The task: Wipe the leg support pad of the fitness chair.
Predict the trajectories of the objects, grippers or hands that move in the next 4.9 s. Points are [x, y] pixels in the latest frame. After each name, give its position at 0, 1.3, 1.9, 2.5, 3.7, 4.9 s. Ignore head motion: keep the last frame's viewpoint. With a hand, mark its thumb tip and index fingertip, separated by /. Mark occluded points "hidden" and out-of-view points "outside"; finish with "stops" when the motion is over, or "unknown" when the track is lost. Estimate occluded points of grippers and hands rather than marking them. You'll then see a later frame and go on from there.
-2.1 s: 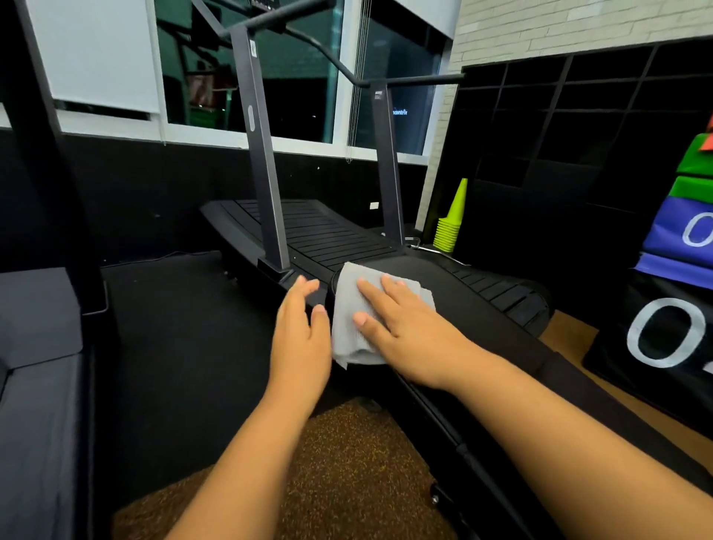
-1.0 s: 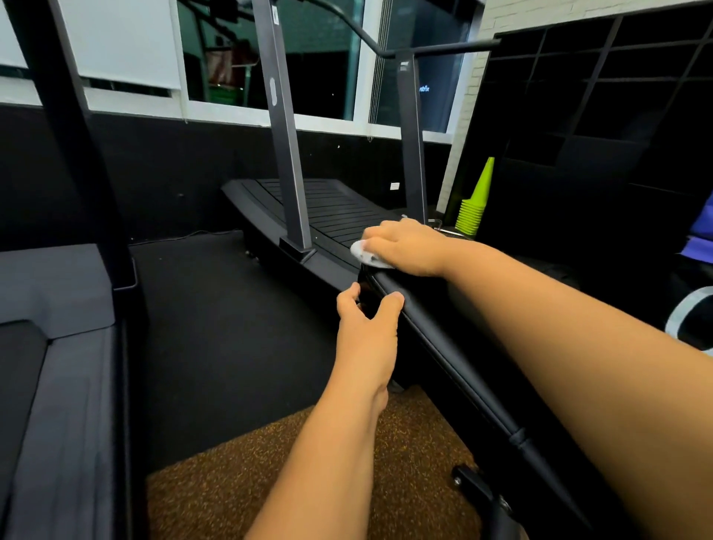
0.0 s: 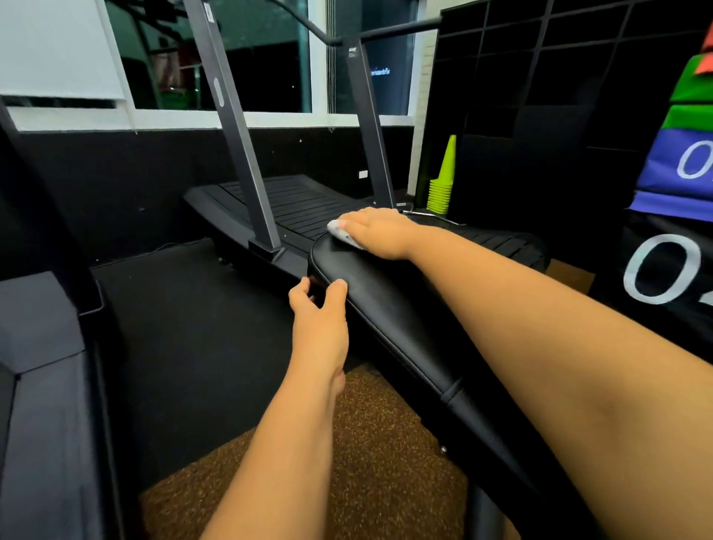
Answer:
light gray cleaning cloth: [344, 232] [445, 276] [439, 310] [446, 245] [440, 242] [384, 231]
left hand: [337, 277]/[303, 273] [338, 280]/[307, 273] [335, 278]/[304, 260] stops
right hand: [336, 222]/[333, 230] [420, 283]/[421, 255] [416, 322]/[410, 283] [451, 234]/[465, 239] [437, 232]/[448, 232] [370, 234]/[365, 216]

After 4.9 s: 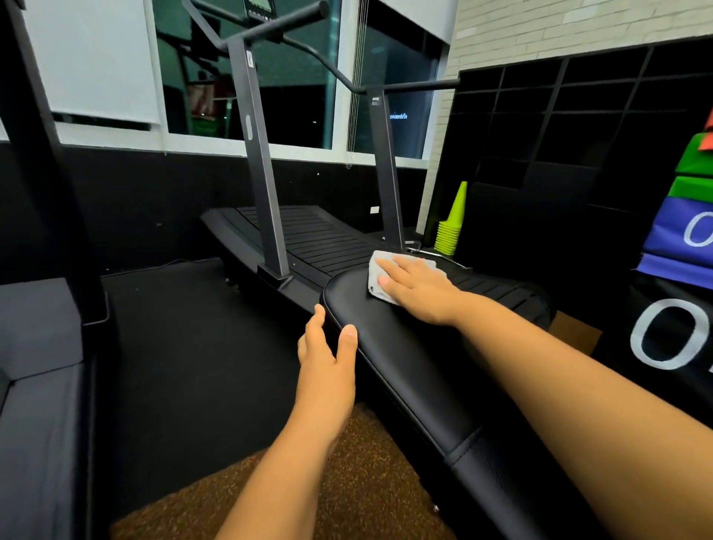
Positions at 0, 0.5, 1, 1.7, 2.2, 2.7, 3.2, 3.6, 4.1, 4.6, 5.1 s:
light gray cleaning cloth: [396, 275] [348, 268] [336, 276] [364, 268] [357, 268] [399, 328] [373, 345] [409, 391] [381, 367] [368, 350] [376, 363]
left hand: [350, 323]/[321, 297] [349, 322]/[320, 298] [350, 323]/[321, 298] [349, 323]/[321, 299] [349, 322]/[322, 298] [322, 379]/[307, 361] [314, 369]/[322, 354] [397, 402]/[380, 371] [399, 384]/[346, 363] [388, 355]/[332, 352] [398, 367]/[338, 360]
right hand: [382, 278]/[379, 259] [342, 258]/[340, 263] [331, 264]/[336, 276] [358, 255]/[350, 258] [353, 259]/[349, 261] [387, 351]/[374, 309] [350, 364]/[353, 317] [446, 386]/[429, 334] [441, 470]/[491, 395] stops

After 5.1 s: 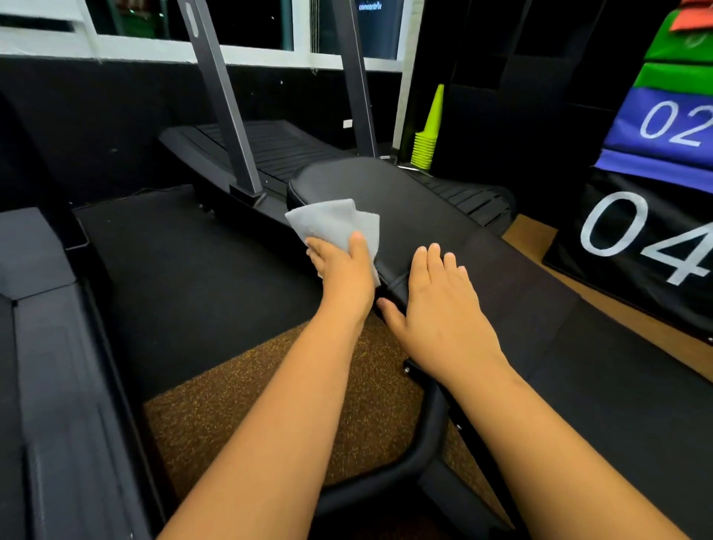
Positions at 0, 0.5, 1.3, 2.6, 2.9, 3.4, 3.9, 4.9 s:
light gray cleaning cloth: [336, 233] [311, 208] [316, 181] [329, 182] [350, 219] [379, 260] [408, 281] [480, 271]
left hand: [353, 232]/[306, 235] [323, 197]/[283, 215] [317, 187]/[303, 168] [342, 187]/[334, 168] [366, 224]/[363, 198] [291, 229]/[336, 219] [358, 285]/[348, 264] [419, 298]/[415, 302]
right hand: [383, 297]/[424, 247] [358, 265]/[386, 218] [348, 252]/[370, 212] [353, 250]/[376, 201] [414, 233]/[418, 197] [361, 265]/[360, 234] [403, 293]/[409, 254] [480, 266]/[485, 242]

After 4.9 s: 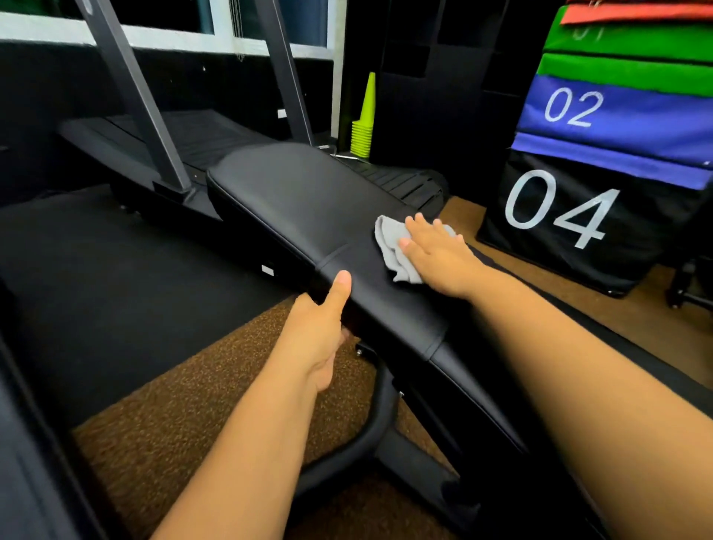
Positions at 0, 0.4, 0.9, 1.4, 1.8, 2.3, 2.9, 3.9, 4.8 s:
light gray cleaning cloth: [405, 246] [390, 261] [383, 263] [392, 285] [423, 246] [408, 267] [439, 263] [455, 364] [513, 325]
left hand: [347, 275]/[347, 280] [346, 273]/[344, 278] [347, 273]/[341, 279] [348, 275]/[350, 280] [347, 274]/[345, 279] [345, 275]/[351, 280] [342, 268]/[321, 284] [346, 269]/[328, 284] [466, 306]/[466, 276]
right hand: [404, 241]/[408, 218] [390, 254]/[391, 225] [385, 253]/[382, 223] [389, 279]/[386, 241] [416, 239]/[426, 219] [392, 266]/[412, 234] [434, 259]/[450, 238] [423, 372]/[445, 307] [503, 319]/[514, 288]

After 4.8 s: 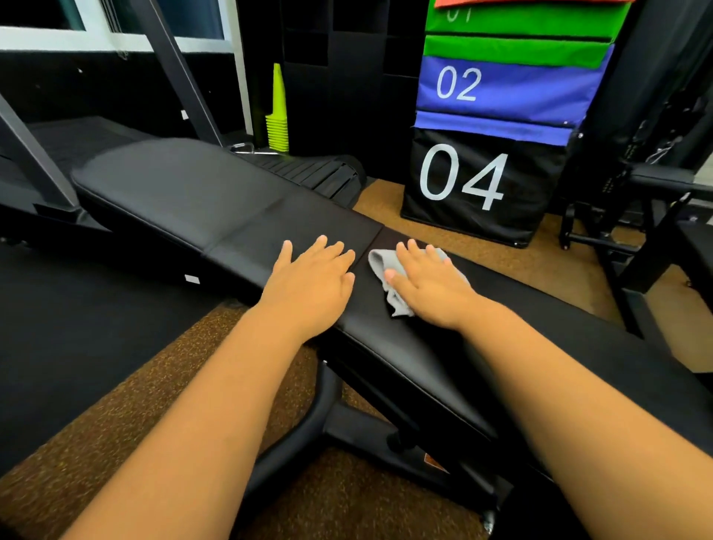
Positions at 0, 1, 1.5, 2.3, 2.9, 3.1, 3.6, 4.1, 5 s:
light gray cleaning cloth: [401, 277] [399, 264] [400, 243] [414, 250] [506, 288] [441, 270] [491, 294] [443, 333] [458, 344]
left hand: [349, 266]/[351, 241] [340, 265]/[348, 247] [337, 264]/[346, 244] [336, 266]/[340, 243] [337, 264]/[340, 241] [337, 264]/[340, 241] [337, 265]/[339, 241] [335, 265]/[337, 243] [335, 267]/[337, 254]
right hand: [390, 273]/[400, 245] [378, 258]/[406, 248] [391, 237]/[410, 240] [400, 241]/[417, 243] [495, 276]/[514, 279] [423, 261]/[448, 250] [474, 284]/[498, 272] [429, 325]/[437, 287] [448, 339]/[458, 299]

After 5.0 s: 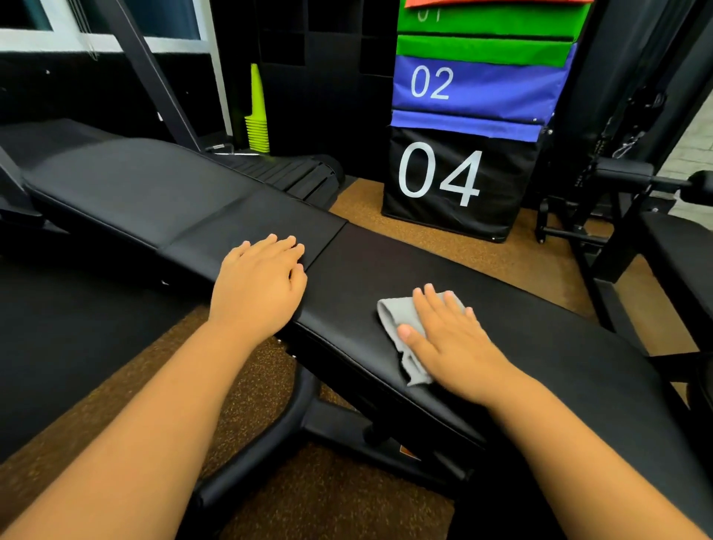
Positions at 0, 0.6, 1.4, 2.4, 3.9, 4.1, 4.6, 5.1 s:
light gray cleaning cloth: [414, 332] [308, 300] [233, 310] [260, 277] [444, 364] [493, 352] [519, 388] [485, 311]
left hand: [293, 260]/[298, 248] [209, 303]/[217, 281] [179, 293]/[187, 277] [276, 280]/[274, 260] [428, 290]/[440, 280] [422, 318]/[419, 313] [454, 326]/[448, 314] [448, 326]/[438, 324]
right hand: [404, 327]/[416, 289] [270, 334]/[290, 274] [249, 281]/[250, 250] [301, 274]/[304, 244] [435, 350]/[430, 317] [484, 343]/[481, 313] [512, 381]/[504, 340] [472, 301]/[479, 282]

